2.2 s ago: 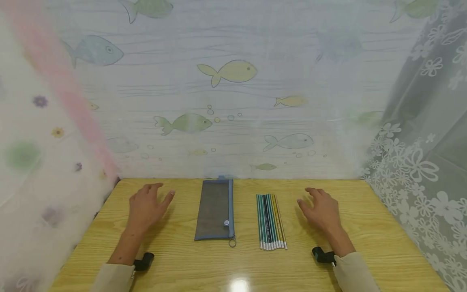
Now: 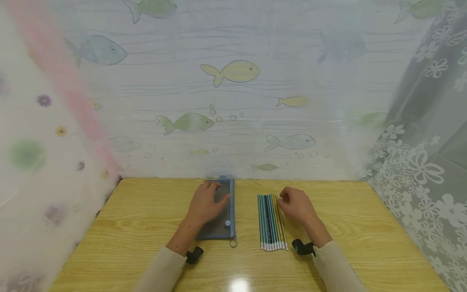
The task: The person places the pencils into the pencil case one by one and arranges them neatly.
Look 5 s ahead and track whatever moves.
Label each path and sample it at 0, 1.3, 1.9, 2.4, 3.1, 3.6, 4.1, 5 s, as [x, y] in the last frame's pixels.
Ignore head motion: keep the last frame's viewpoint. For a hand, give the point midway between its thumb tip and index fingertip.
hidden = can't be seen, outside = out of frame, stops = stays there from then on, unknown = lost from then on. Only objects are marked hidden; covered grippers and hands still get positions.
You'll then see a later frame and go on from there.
yellow pencil: [282, 221] [282, 221] [282, 221] [281, 221] [282, 216] [268, 213] [259, 212] [243, 208]
right hand: [278, 199] [280, 208] [280, 208] [279, 207] [279, 205] [266, 201] [258, 199] [242, 196]

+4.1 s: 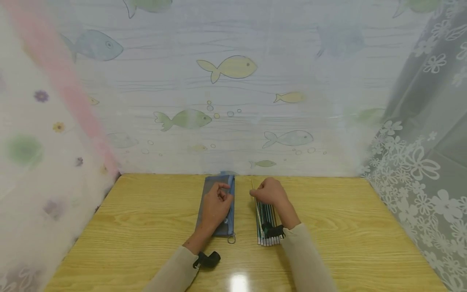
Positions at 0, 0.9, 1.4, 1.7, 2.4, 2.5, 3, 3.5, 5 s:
yellow pencil: [257, 208] [241, 205] [233, 205] [229, 206] hidden hidden hidden hidden hidden
right hand: [255, 195] [240, 193] [233, 193] [232, 194] [236, 189] [238, 187] [253, 186] [265, 187] [272, 193]

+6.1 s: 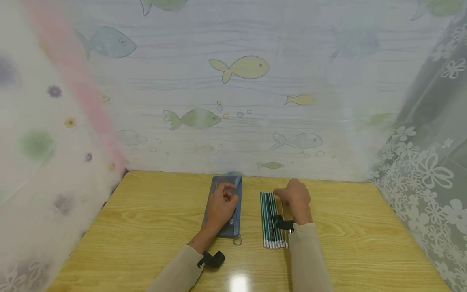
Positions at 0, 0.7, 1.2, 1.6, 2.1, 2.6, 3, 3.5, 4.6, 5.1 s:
yellow pencil: [282, 217] [272, 212] [259, 211] [253, 204] [246, 204] [240, 206] [236, 208] hidden hidden hidden
right hand: [278, 195] [272, 191] [262, 185] [260, 179] [251, 182] [242, 187] [238, 193] [237, 195] [244, 187] [252, 191]

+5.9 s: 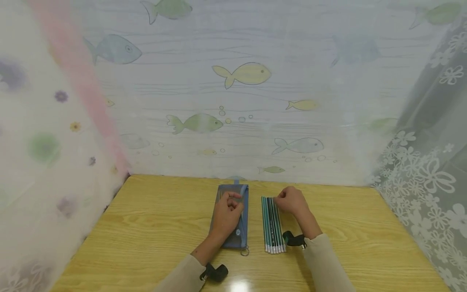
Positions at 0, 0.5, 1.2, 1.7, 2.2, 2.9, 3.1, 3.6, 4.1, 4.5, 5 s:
yellow pencil: [280, 225] [280, 225] [282, 225] [282, 225] [284, 221] [275, 218] [273, 218] [266, 218] [259, 220] [255, 216] [251, 216]
right hand: [276, 202] [280, 206] [281, 208] [278, 210] [280, 208] [272, 206] [270, 206] [261, 207] [254, 205] [251, 204] [249, 202]

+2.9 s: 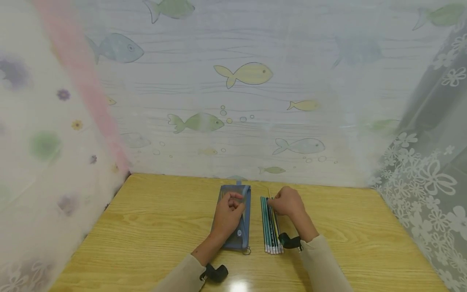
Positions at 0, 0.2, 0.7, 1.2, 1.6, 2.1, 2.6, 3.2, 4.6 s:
yellow pencil: [275, 217] [272, 218] [266, 217] [259, 219] [255, 216] [251, 215] [247, 214] hidden hidden
right hand: [272, 205] [270, 206] [261, 207] [254, 205] [251, 203] [249, 202] [247, 203] [259, 197] [278, 208]

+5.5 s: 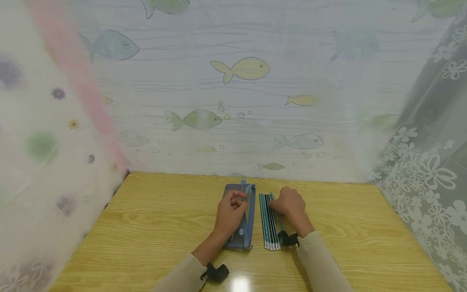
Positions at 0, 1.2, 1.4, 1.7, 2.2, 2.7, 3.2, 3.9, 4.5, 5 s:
teal striped pencil: [279, 219] [263, 210] [259, 211] [257, 210] [259, 204] [254, 206] [253, 209] [248, 212] hidden hidden
right hand: [274, 204] [262, 196] [259, 195] [258, 193] [261, 189] [256, 193] [254, 195] [250, 200] [252, 196] [267, 197]

